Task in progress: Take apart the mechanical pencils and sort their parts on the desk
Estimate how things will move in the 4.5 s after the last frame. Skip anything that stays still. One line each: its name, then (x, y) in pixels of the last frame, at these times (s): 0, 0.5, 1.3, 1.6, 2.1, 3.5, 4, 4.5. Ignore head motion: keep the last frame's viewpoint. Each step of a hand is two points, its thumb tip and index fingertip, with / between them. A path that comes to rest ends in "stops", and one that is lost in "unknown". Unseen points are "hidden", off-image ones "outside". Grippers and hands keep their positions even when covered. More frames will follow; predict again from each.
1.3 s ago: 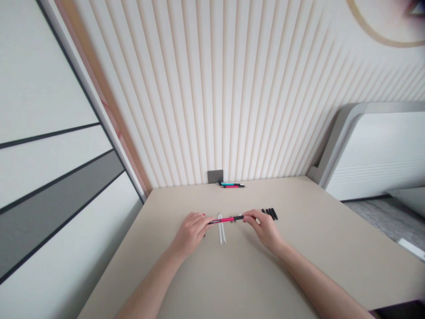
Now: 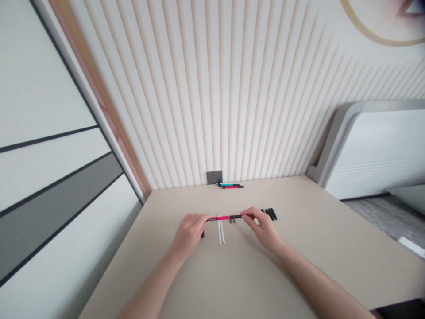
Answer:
pink mechanical pencil barrel: (218, 218) (217, 216) (217, 217) (217, 217) (217, 217) (224, 226) stops
black pencil grip section: (235, 216) (234, 214) (234, 214) (234, 214) (233, 215) (240, 224) stops
silver pencil tip cone: (242, 216) (251, 205) (257, 215) (257, 215) (256, 216) hidden hidden hidden
left hand: (208, 223)/(212, 219) (207, 222)/(211, 218) (207, 223)/(211, 218) (207, 222)/(211, 219) (207, 222)/(211, 219) (212, 229)/(214, 230) stops
right hand: (245, 216)/(242, 217) (254, 207)/(250, 207) (260, 215)/(253, 207) (260, 217)/(253, 208) (260, 216)/(253, 210) (241, 224)/(240, 228) (244, 220)/(241, 223) (241, 226)/(239, 222)

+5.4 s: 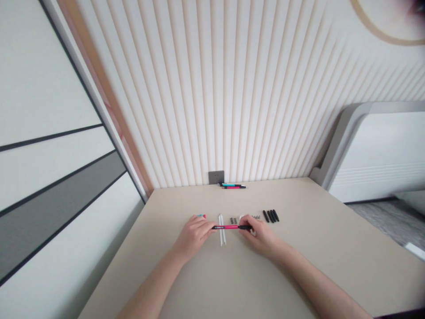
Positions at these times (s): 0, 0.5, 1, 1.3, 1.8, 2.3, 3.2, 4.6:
pink mechanical pencil barrel: (225, 227) (222, 224) (218, 218) (218, 217) (226, 233) (229, 235) (227, 227) (198, 207)
black pencil grip section: (244, 228) (249, 227) (253, 228) (251, 239) (250, 248) stops
white inner lead tube: hidden (238, 225) (239, 222) (237, 237) (236, 242) stops
left hand: (215, 231)/(217, 228) (213, 227)/(215, 224) (208, 222)/(211, 220) (208, 223)/(210, 220) (217, 237)/(219, 235) (221, 233)/(220, 232) (217, 228)/(218, 229) (196, 209)/(195, 208)
right hand: (242, 230)/(239, 229) (244, 228)/(241, 228) (246, 227)/(245, 231) (247, 240)/(247, 243) (238, 238)/(235, 238) (235, 241)/(236, 248) (239, 233)/(235, 238) (241, 234)/(236, 234)

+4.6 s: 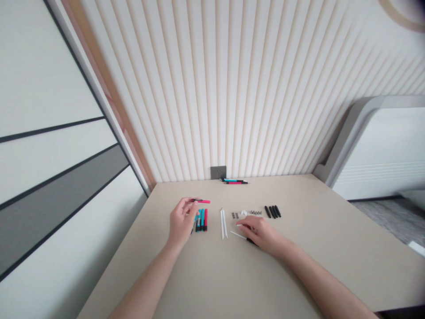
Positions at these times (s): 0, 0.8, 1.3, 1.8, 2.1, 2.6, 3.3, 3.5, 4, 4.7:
pink mechanical pencil barrel: (199, 201) (198, 203) (209, 215) (211, 217) (212, 218) (212, 220) (206, 217) stops
left hand: (198, 203)/(197, 202) (199, 205)/(197, 202) (211, 218)/(211, 215) (212, 223)/(218, 219) (216, 228)/(218, 221) (217, 233)/(217, 223) (215, 233)/(212, 227) (214, 233)/(211, 227) (213, 234)/(210, 227) (217, 233)/(215, 227)
right hand: (242, 228)/(237, 228) (242, 229)/(238, 230) (242, 230)/(237, 232) (241, 230)/(237, 231) (241, 230)/(237, 231) (247, 229)/(241, 229) (250, 214)/(244, 213) (253, 208)/(247, 207) (245, 214)/(242, 214) (246, 216)/(242, 215)

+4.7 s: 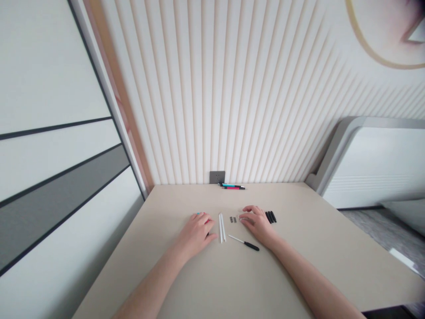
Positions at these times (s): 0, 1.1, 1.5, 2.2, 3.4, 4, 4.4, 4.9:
black pencil grip section: (252, 246) (246, 241) (247, 233) hidden (248, 232) (249, 235) (245, 230) (242, 229)
white inner lead tube: (236, 238) (235, 242) (235, 232) (230, 228) (220, 223) (220, 219) stops
left hand: (216, 236)/(214, 230) (222, 243)/(226, 231) (224, 243)/(229, 237) (221, 230)/(219, 234) (224, 239)/(221, 241) (223, 244)/(222, 238) (223, 243)/(225, 236) (227, 243)/(225, 239)
right hand: (244, 220)/(240, 219) (243, 242)/(242, 248) (242, 233)/(239, 237) (241, 229)/(235, 231) (242, 233)/(238, 237) (252, 242)/(242, 236) (246, 234)/(235, 232) (242, 233)/(234, 227)

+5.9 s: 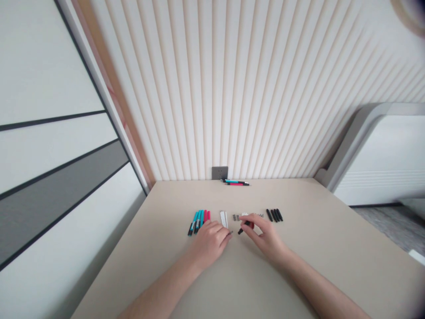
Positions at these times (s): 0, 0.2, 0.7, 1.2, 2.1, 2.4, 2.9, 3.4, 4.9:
black pencil grip section: (244, 228) (247, 236) (243, 242) (243, 242) (265, 219) (292, 203) (288, 215) (285, 215) hidden
left hand: (230, 237)/(228, 240) (230, 236)/(227, 240) (234, 242)/(232, 241) (235, 243)/(240, 235) (228, 219)/(228, 223) (232, 219)/(230, 223) (234, 220)/(234, 222) (231, 218)/(233, 220) (209, 240)/(217, 225)
right hand: (244, 228)/(239, 222) (244, 232)/(238, 227) (238, 236)/(236, 239) (239, 233)/(238, 239) (256, 215)/(254, 211) (281, 200)/(282, 201) (282, 208)/(281, 206) (283, 209)/(277, 204) (244, 183)/(243, 184)

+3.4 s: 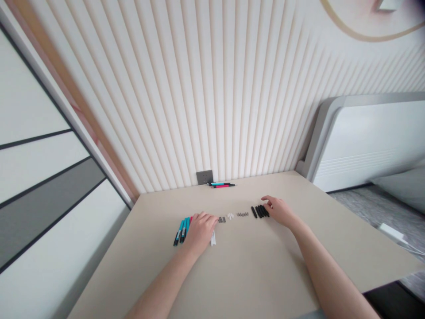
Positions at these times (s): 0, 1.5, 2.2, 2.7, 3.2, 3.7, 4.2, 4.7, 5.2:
teal mechanical pencil: (220, 183) (220, 186) (215, 210) (212, 215) (210, 222) (207, 223) (206, 219) (206, 220) (204, 217)
left hand: (216, 222)/(219, 223) (195, 247)/(202, 231) (194, 243)/(201, 229) (190, 228)/(196, 217) (194, 230)/(198, 225) (194, 227)/(197, 229) (190, 223)/(194, 220) stops
right hand: (267, 206)/(262, 201) (229, 185)/(228, 186) (229, 212)/(226, 211) (227, 213)/(224, 213) (227, 214)/(229, 227) (226, 216)/(227, 227) (226, 213)/(227, 225) (224, 215)/(226, 228) (226, 215)/(222, 216)

